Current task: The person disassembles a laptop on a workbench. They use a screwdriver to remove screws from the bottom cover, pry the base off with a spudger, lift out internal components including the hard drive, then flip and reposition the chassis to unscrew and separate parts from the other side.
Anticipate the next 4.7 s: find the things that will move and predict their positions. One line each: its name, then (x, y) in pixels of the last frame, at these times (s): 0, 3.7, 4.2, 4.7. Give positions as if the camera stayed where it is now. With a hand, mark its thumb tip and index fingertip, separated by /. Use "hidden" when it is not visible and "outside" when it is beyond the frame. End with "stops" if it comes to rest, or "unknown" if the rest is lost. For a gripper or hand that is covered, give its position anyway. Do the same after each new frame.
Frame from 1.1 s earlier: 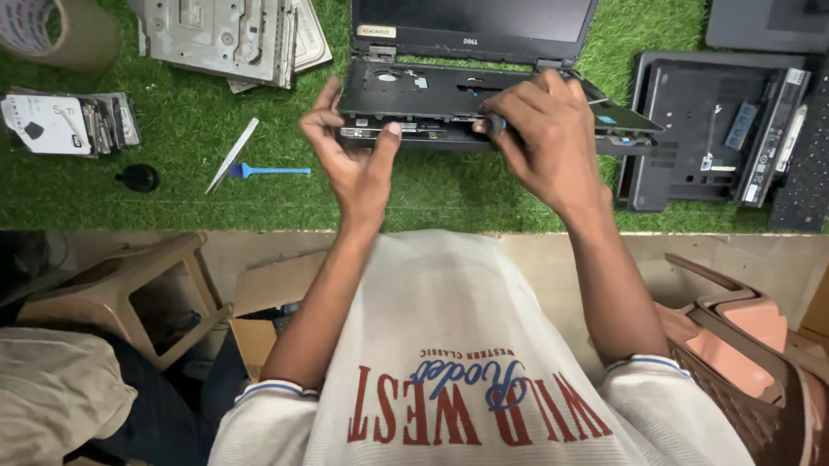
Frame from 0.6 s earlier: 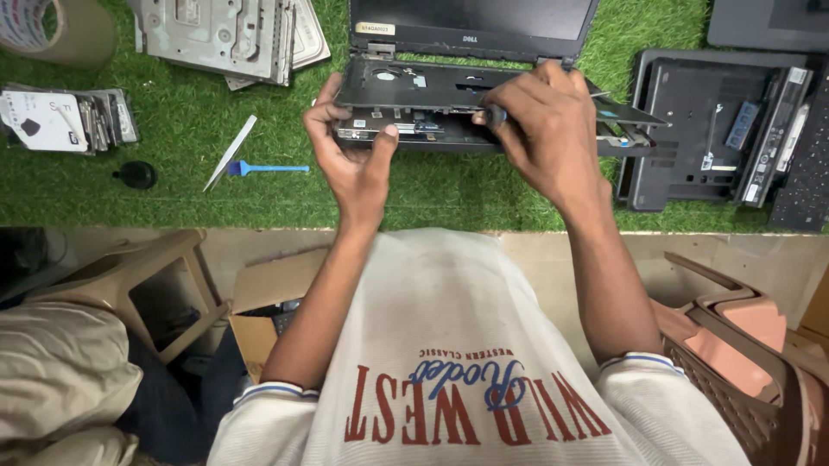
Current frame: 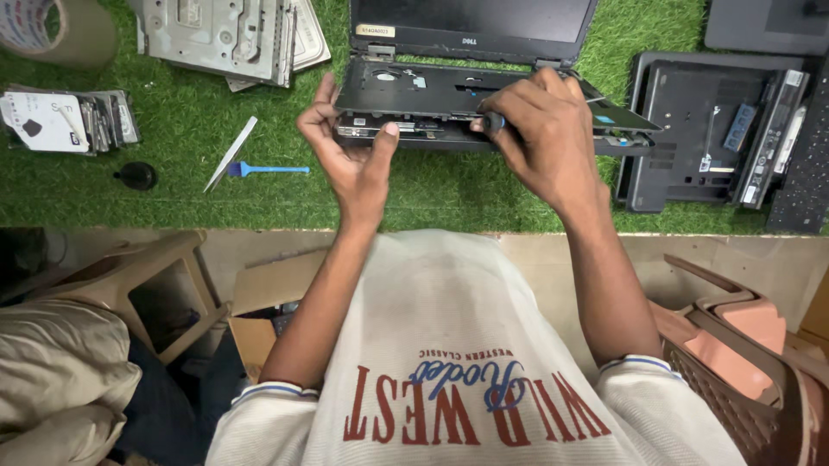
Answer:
black Dell laptop: (473, 91) hidden hidden (450, 21)

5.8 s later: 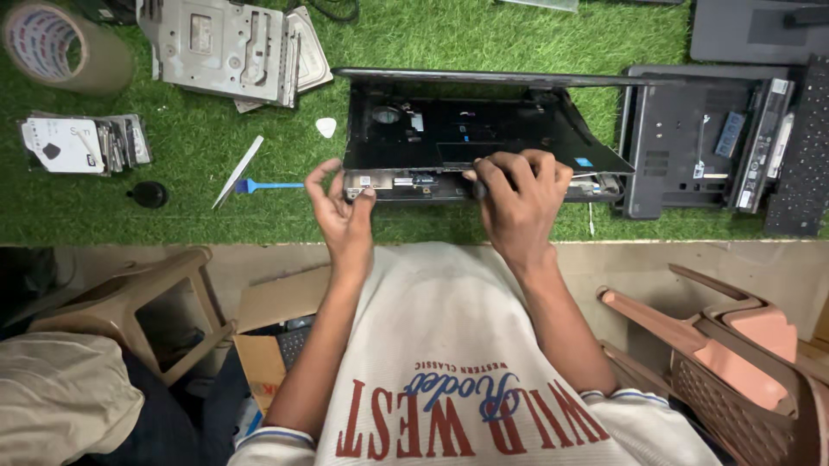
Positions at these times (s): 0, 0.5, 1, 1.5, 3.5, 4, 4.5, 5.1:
black Dell laptop: (473, 136) (475, 129) (479, 94) (491, 49) (464, 0) (478, 48) (482, 137) (489, 124)
screwdriver with black and green handle: (479, 189) (486, 191) (596, 206) (671, 227) outside (606, 54) hidden hidden
left hand: (370, 189)/(336, 162) (374, 189)/(333, 149) (383, 144)/(349, 97) (350, 37)/(343, 1) outside (370, 14)/(348, 29) (353, 94)/(339, 119) (305, 131)/(314, 114)
right hand: (480, 178)/(479, 163) (476, 176)/(479, 169) (578, 157)/(588, 162) (657, 182)/(651, 187) outside (581, 34)/(612, 52) (651, 119)/(616, 135) (673, 105)/(615, 117)

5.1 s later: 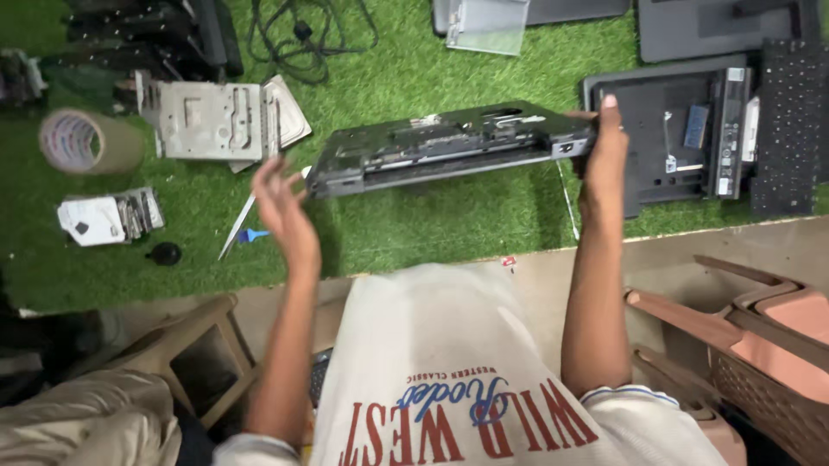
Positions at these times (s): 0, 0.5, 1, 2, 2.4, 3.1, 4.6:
black Dell laptop: (447, 145) (442, 187) (432, 192) (465, 258) stops
screwdriver with black and green handle: hidden hidden (667, 160) (555, 242) (547, 209) (598, 225) (563, 232)
tiny screw: hidden hidden hidden (523, 239) (510, 215) (453, 222) (465, 214)
left hand: (278, 176)/(289, 160) (359, 227)/(337, 210) (360, 231)/(335, 211) (512, 255)/(516, 248) (501, 222)/(505, 218) (442, 215)/(441, 210) (453, 221)/(451, 210)
right hand: (613, 103)/(567, 122) (572, 206)/(559, 204) (649, 152)/(661, 154) (521, 237)/(521, 239) (513, 212)/(513, 218) (636, 222)/(640, 215) (577, 237)/(605, 225)

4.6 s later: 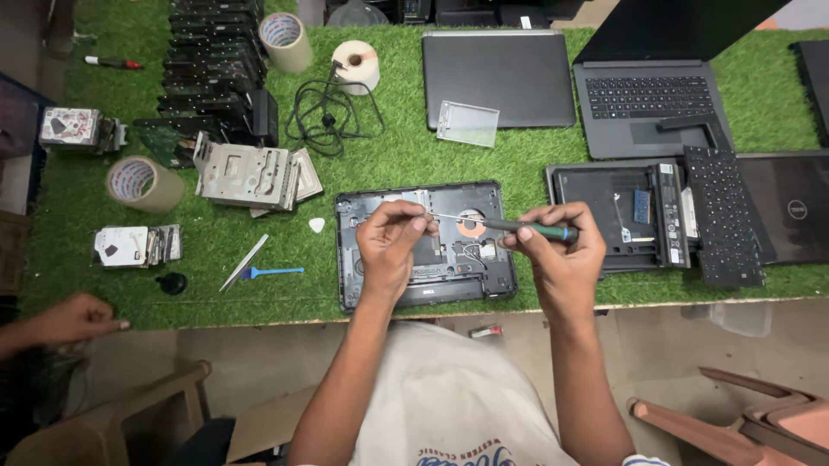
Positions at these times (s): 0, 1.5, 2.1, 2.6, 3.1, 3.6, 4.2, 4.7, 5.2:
black Dell laptop: (425, 246) (425, 246) (424, 247) (432, 274) (429, 224) (426, 216) (423, 219) (422, 210) (414, 199)
screwdriver with black and green handle: (512, 227) (523, 227) (579, 242) (601, 243) (639, 210) (607, 189) (599, 189) (574, 175) (554, 141)
tiny screw: (431, 216) (432, 223) (498, 225) (523, 223) (543, 210) hidden hidden hidden hidden
left hand: (421, 222)/(419, 212) (432, 228)/(424, 203) (447, 312)/(456, 269) (463, 345)/(479, 299) (477, 234)/(462, 214) (479, 225)/(464, 208) (478, 226)/(463, 210) (473, 218)/(458, 199) (522, 185)/(504, 168)
right hand: (524, 230)/(546, 220) (540, 221)/(559, 219) (595, 235)/(616, 236) (618, 237)/(639, 239) (651, 200)/(682, 201) (613, 181)/(639, 180) (607, 180)/(634, 181) (568, 180)/(584, 161) (555, 144)/(562, 118)

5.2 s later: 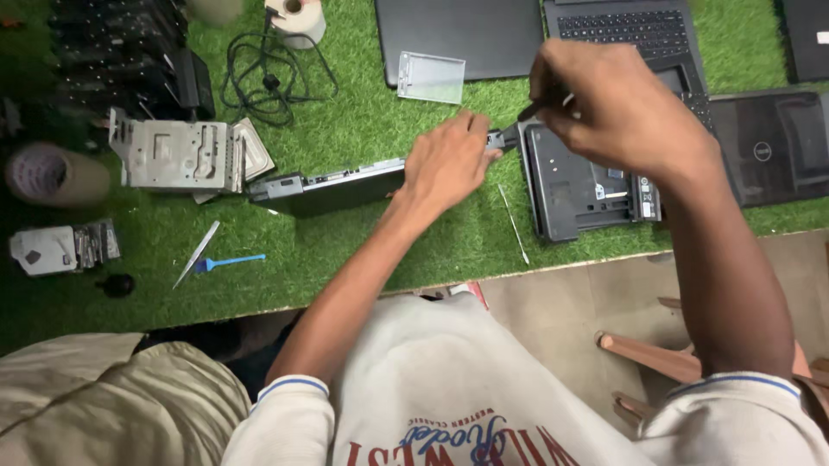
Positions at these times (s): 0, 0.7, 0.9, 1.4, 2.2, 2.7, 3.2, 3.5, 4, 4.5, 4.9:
black Dell laptop: (378, 181) (376, 172) (375, 172) (374, 170) (372, 169) (373, 166) (375, 163) stops
screwdriver with black and green handle: (534, 110) (521, 82) (510, 85) (514, 84) (512, 68) (511, 61) (509, 65) (509, 59) (518, 48) stops
left hand: (497, 154)/(476, 135) (490, 138)/(471, 117) (489, 138)/(470, 115) (490, 129)/(469, 109) (486, 130)/(465, 111) (486, 127)/(463, 107) (485, 125)/(464, 105) stops
right hand: (535, 114)/(543, 83) (510, 101)/(526, 62) (497, 84)/(517, 51) (505, 76)/(536, 41) (510, 64)/(529, 36) (501, 57)/(526, 34) (494, 57)/(523, 23) (497, 57)/(524, 29) (507, 46)/(532, 17) (507, 55)/(520, 25) (510, 55)/(528, 25)

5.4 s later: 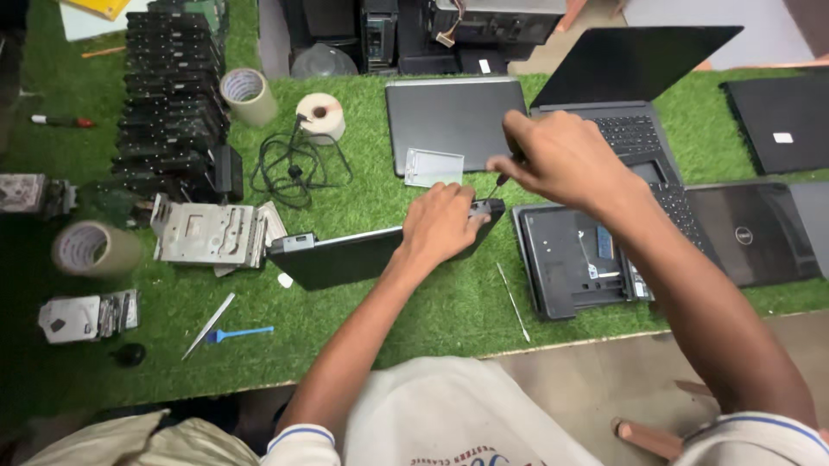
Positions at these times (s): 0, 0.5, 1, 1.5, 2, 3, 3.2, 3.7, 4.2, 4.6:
black Dell laptop: (385, 250) (384, 251) (384, 250) (385, 257) (383, 253) (386, 242) (392, 235) (390, 243) stops
screwdriver with black and green handle: (505, 173) (502, 175) (504, 178) (503, 187) (613, 217) (575, 234) (545, 166) (384, 159) (378, 170) (392, 179)
left hand: (485, 219)/(466, 201) (485, 220)/(466, 206) (484, 220)/(466, 204) (485, 228)/(467, 213) (486, 224)/(468, 207) (442, 238)/(426, 226) (398, 239)/(383, 227) (382, 207)/(372, 191) (375, 200)/(371, 188) (311, 174)/(310, 169)
right hand: (496, 165)/(516, 140) (495, 175)/(505, 153) (499, 175)/(520, 150) (492, 181)/(514, 159) (622, 232)/(619, 225) (570, 229)/(571, 215) (535, 188)/(544, 175) (388, 183)/(391, 166) (383, 190)/(388, 173) (416, 183)/(406, 173)

